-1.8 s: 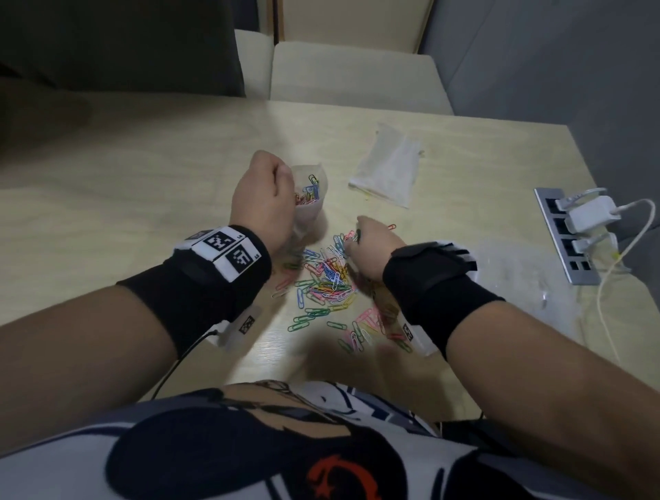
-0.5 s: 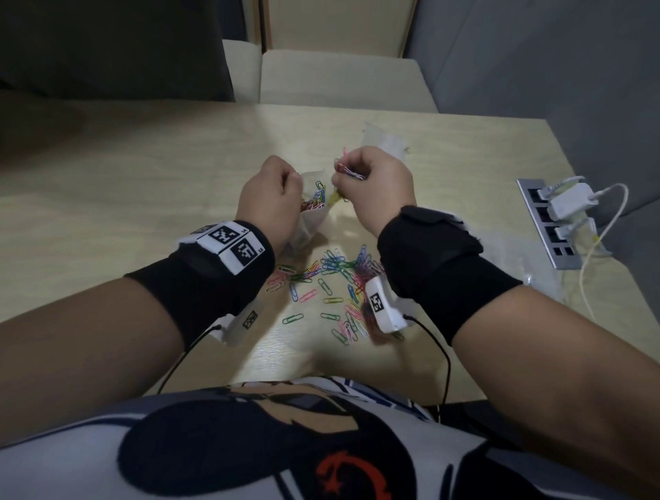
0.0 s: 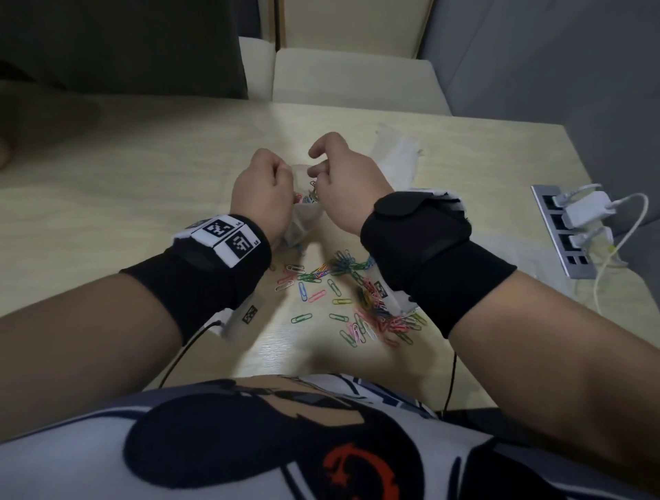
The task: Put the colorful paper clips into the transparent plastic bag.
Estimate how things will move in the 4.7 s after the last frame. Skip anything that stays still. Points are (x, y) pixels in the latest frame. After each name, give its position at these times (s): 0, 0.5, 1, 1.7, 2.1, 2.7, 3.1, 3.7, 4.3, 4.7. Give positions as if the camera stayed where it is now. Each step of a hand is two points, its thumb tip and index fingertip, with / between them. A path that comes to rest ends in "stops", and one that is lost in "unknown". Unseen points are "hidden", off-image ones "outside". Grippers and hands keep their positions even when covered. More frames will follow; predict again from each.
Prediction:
transparent plastic bag: (304, 205) (266, 187) (271, 189) (275, 191) (291, 191) (356, 214) (368, 216) (371, 229) (375, 227) (372, 223)
pile of colorful paper clips: (349, 293) (316, 283) (345, 294) (333, 293) (349, 293) (374, 303) (388, 298) (391, 302) (391, 302) (386, 298)
left hand: (280, 163)/(286, 170) (235, 143)/(241, 151) (242, 147)/(244, 156) (249, 152)/(252, 160) (269, 156)/(272, 165) (339, 176)/(339, 187) (353, 180)/(352, 190) (365, 187)/(366, 198) (364, 186)/(366, 198) (358, 181)/(358, 192)
right hand: (327, 174)/(314, 150) (288, 250)/(282, 235) (317, 291)/(314, 284) (295, 271)/(287, 266) (317, 293)/(304, 274) (385, 286)/(371, 277) (404, 254)/(386, 247) (386, 207)/(377, 202) (403, 205)/(387, 190) (390, 295)/(425, 257)

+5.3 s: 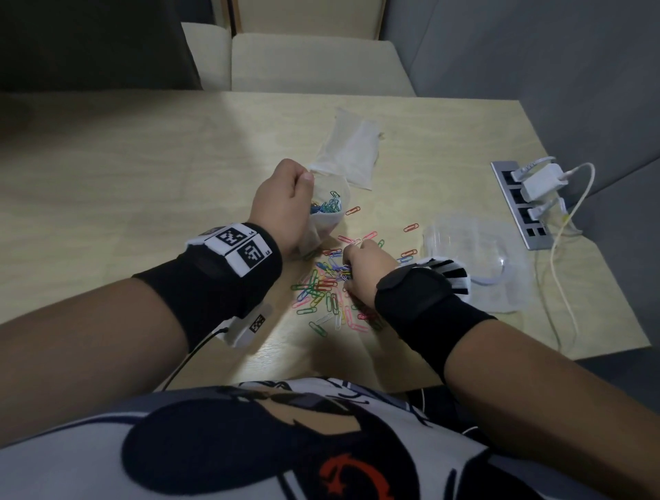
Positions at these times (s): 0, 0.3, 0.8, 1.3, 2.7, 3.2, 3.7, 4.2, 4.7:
transparent plastic bag: (324, 211) (324, 212) (323, 218) (323, 204) (313, 204) (319, 213) (316, 215) (308, 210) (301, 207)
pile of colorful paper clips: (338, 285) (339, 284) (338, 285) (338, 285) (338, 285) (339, 287) (336, 286) (323, 275) (318, 278)
left hand: (304, 170)/(307, 181) (304, 172)/(307, 183) (310, 174)/(312, 185) (305, 165)/(308, 175) (291, 166)/(294, 177) (299, 177)/(302, 186) (293, 176)/(296, 186) (285, 172)/(288, 182) (275, 165)/(277, 176)
right hand: (352, 274)/(349, 261) (354, 263)/(354, 258) (331, 192)/(336, 180) (353, 171)/(326, 164) (400, 249)/(401, 235) (382, 295)/(400, 272) (364, 337)/(380, 293) (341, 262)/(351, 242) (326, 278)/(331, 256)

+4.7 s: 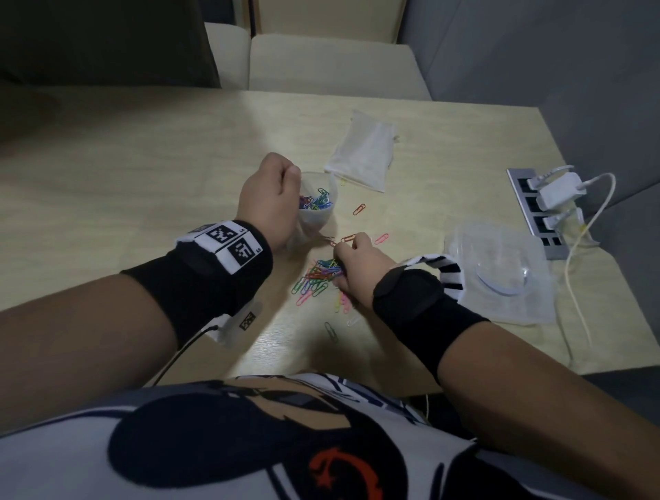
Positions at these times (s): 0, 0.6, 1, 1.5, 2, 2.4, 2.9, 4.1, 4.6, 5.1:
transparent plastic bag: (315, 206) (317, 208) (317, 210) (308, 214) (298, 195) (294, 192) (291, 184) (301, 210) stops
left hand: (291, 164)/(292, 174) (294, 165)/(296, 176) (298, 165)/(301, 176) (291, 165)/(295, 177) (270, 154)/(276, 165) (267, 153)/(272, 163) (263, 145)/(268, 158) (278, 171)/(282, 183) (271, 170)/(275, 180) (273, 169)/(275, 181)
right hand: (336, 278)/(342, 256) (353, 245)/(355, 242) (336, 184)/(337, 182) (308, 186)/(307, 161) (393, 211)/(389, 200) (346, 230)/(334, 224) (343, 218)/(336, 205) (379, 264)/(378, 250) (314, 276)/(338, 247) (331, 265)/(323, 256)

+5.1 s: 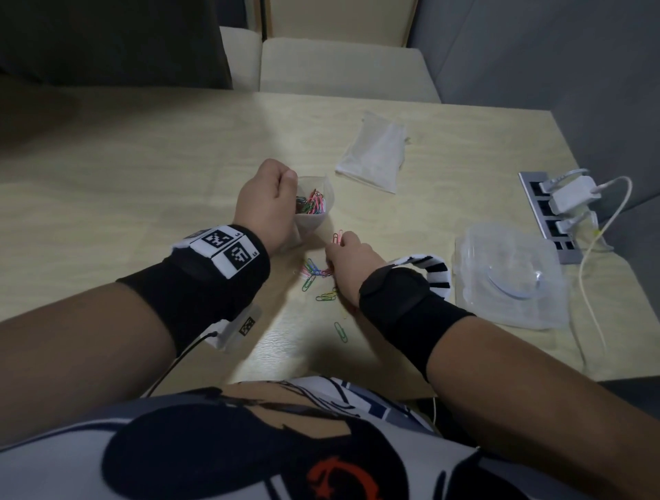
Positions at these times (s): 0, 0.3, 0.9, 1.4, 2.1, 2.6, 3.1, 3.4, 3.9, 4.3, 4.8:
transparent plastic bag: (310, 208) (312, 210) (313, 218) (311, 214) (310, 212) (310, 213) (310, 211) (309, 210) (307, 209) (295, 199) (288, 190)
left hand: (287, 169)/(289, 180) (290, 169)/(292, 180) (302, 174)/(303, 186) (295, 172)/(300, 188) (286, 166)/(291, 177) (288, 165)/(288, 179) (288, 162)/(286, 177) (287, 162)/(286, 176) (289, 158)/(284, 173) (269, 152)/(272, 169) (258, 144)/(262, 161)
right hand: (341, 265)/(334, 256) (353, 247)/(345, 247) (317, 191)/(318, 180) (337, 186)/(319, 167) (380, 272)/(387, 258) (331, 302)/(337, 254) (337, 276)/(330, 270) (344, 262)/(333, 255) (333, 169)/(329, 162) (308, 158)/(297, 155) (347, 207)/(339, 203)

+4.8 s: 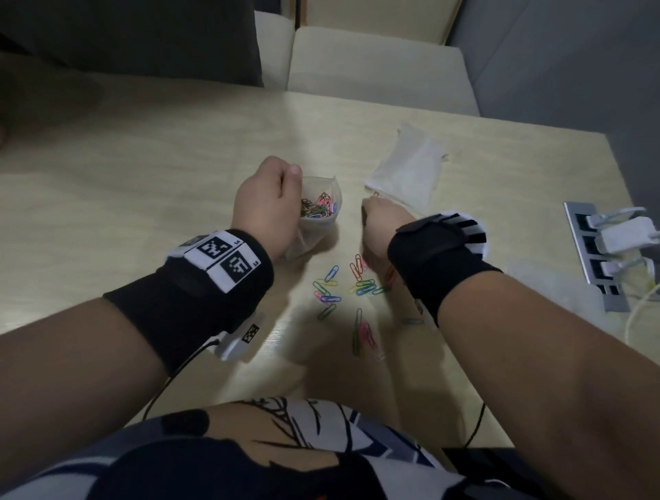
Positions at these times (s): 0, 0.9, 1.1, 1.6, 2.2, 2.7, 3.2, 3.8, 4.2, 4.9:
transparent plastic bag: (317, 213) (322, 224) (326, 227) (351, 242) (373, 257) (358, 264) (356, 260) (355, 252) (352, 251) (361, 255)
pile of colorful paper clips: (354, 296) (366, 315) (366, 308) (372, 313) (388, 321) (389, 322) (389, 322) (383, 314) (368, 313) (366, 319)
left hand: (289, 162)/(291, 179) (298, 172)/(297, 186) (303, 176)/(300, 191) (335, 199)/(329, 215) (360, 211)/(354, 225) (350, 209)/(347, 225) (344, 205)/(343, 223) (340, 199)/(336, 214) (335, 198)/(333, 217) (349, 206)/(345, 221)
right hand: (375, 229)/(367, 223) (361, 296)/(356, 289) (366, 279)/(363, 248) (368, 314)/(363, 296) (407, 265)/(396, 253) (366, 226)/(363, 221) (390, 237)/(363, 227) (404, 315)/(407, 303) (389, 292)/(375, 262) (389, 313)/(377, 310)

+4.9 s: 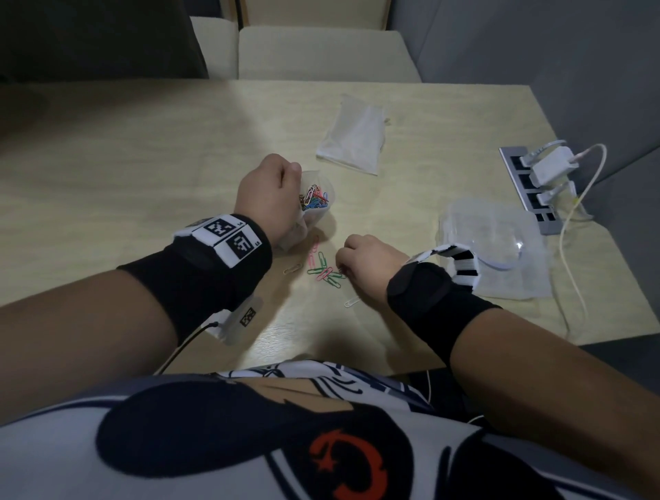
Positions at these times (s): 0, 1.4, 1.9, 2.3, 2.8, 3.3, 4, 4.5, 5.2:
transparent plastic bag: (311, 206) (300, 204) (297, 199) (287, 197) (283, 195) (288, 196) (280, 203) (262, 185) (264, 175)
pile of colorful paper clips: (329, 268) (329, 264) (327, 266) (305, 263) (302, 269) (331, 262) (326, 264) (326, 264) (325, 275)
left hand: (291, 160)/(292, 176) (279, 153)/(281, 173) (270, 148)/(273, 169) (259, 145)/(264, 165) (256, 144)/(258, 164) (262, 147)/(264, 166) (258, 150)/(262, 169) (225, 135)/(230, 151) (229, 134)/(233, 149)
right hand: (352, 264)/(342, 264) (328, 180)/(309, 164) (346, 295)/(353, 257) (315, 255)/(308, 230) (321, 261)/(308, 259) (337, 222)/(329, 221) (296, 171)/(279, 152) (335, 184)/(319, 180) (292, 266)/(293, 270)

